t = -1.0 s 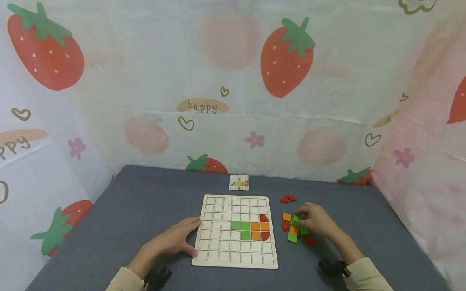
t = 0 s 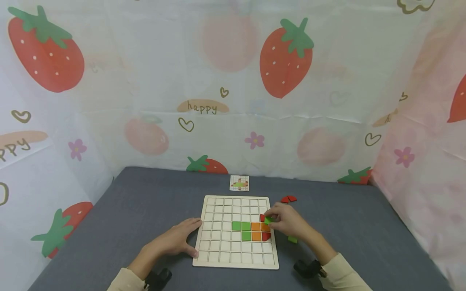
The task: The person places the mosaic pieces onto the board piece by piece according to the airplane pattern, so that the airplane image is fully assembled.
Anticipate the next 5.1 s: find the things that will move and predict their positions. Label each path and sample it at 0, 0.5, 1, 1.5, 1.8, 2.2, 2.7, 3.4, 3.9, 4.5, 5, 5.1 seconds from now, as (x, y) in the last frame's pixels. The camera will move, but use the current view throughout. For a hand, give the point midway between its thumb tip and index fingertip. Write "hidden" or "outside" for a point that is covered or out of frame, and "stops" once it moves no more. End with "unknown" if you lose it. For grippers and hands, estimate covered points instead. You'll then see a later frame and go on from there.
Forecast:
green square tile: (268, 221) (250, 226) (239, 231) (236, 234) stops
right hand: (261, 216) (244, 222) (234, 226) (230, 230) (230, 230) (232, 229) (248, 222) (278, 214) (286, 217) (286, 217) (284, 215) (282, 214)

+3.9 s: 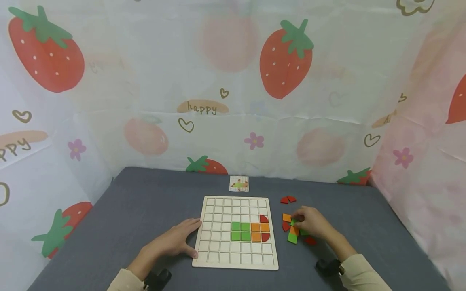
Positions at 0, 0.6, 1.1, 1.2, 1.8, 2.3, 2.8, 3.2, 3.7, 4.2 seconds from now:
green square tile: (294, 223) (294, 221) (294, 218) (291, 219) (274, 216) (263, 216) (247, 217) (233, 222) (225, 224) (226, 225)
right hand: (285, 217) (286, 217) (284, 215) (282, 215) (266, 212) (256, 211) (240, 213) (227, 218) (221, 220) (221, 221)

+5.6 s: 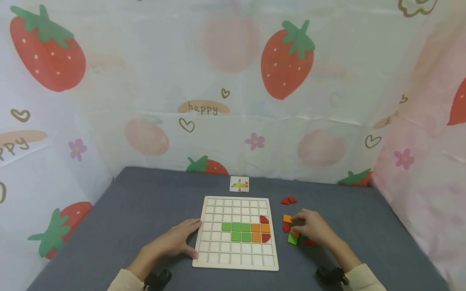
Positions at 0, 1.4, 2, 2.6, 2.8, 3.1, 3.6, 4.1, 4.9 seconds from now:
green square tile: hidden (305, 231) (304, 231) (295, 226) (289, 225) (275, 225) (249, 228) (233, 230) (226, 234)
right hand: (284, 221) (293, 227) (293, 226) (285, 222) (279, 220) (267, 220) (244, 223) (228, 226) (221, 231)

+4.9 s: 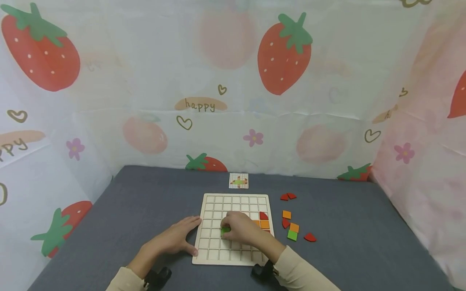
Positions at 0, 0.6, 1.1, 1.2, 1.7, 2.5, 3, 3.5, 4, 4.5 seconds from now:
right hand: (221, 228) (220, 228) (227, 225) (232, 224) (255, 221) (280, 230) (281, 232) (281, 232) (282, 231) (277, 227)

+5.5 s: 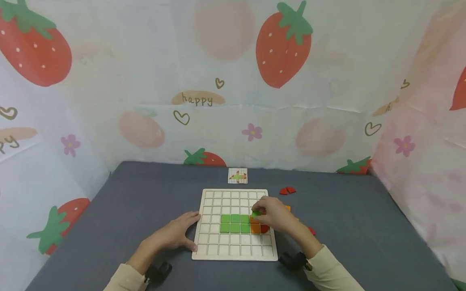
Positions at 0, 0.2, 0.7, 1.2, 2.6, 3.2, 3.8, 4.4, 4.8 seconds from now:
green square tile: (256, 214) (248, 214) (231, 218) (217, 223) (214, 227) stops
right hand: (249, 210) (242, 210) (225, 214) (213, 219) (212, 224) (223, 220) (264, 214) (290, 220) (295, 225)

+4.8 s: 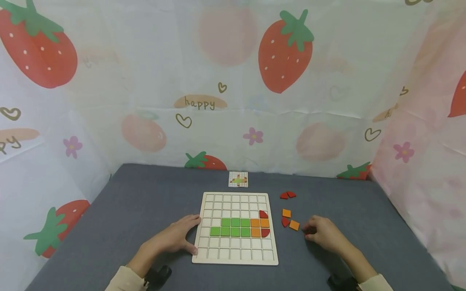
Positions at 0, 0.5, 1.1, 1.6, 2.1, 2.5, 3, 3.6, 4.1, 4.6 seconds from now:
red quarter-circle tile: (309, 234) (310, 233) (310, 234) (310, 234) (310, 238) (308, 239) (307, 238) (303, 232) (291, 222) (273, 216)
right hand: (295, 229) (297, 230) (298, 231) (297, 232) (298, 235) (297, 236) (296, 236) (294, 231) (283, 219) (265, 212)

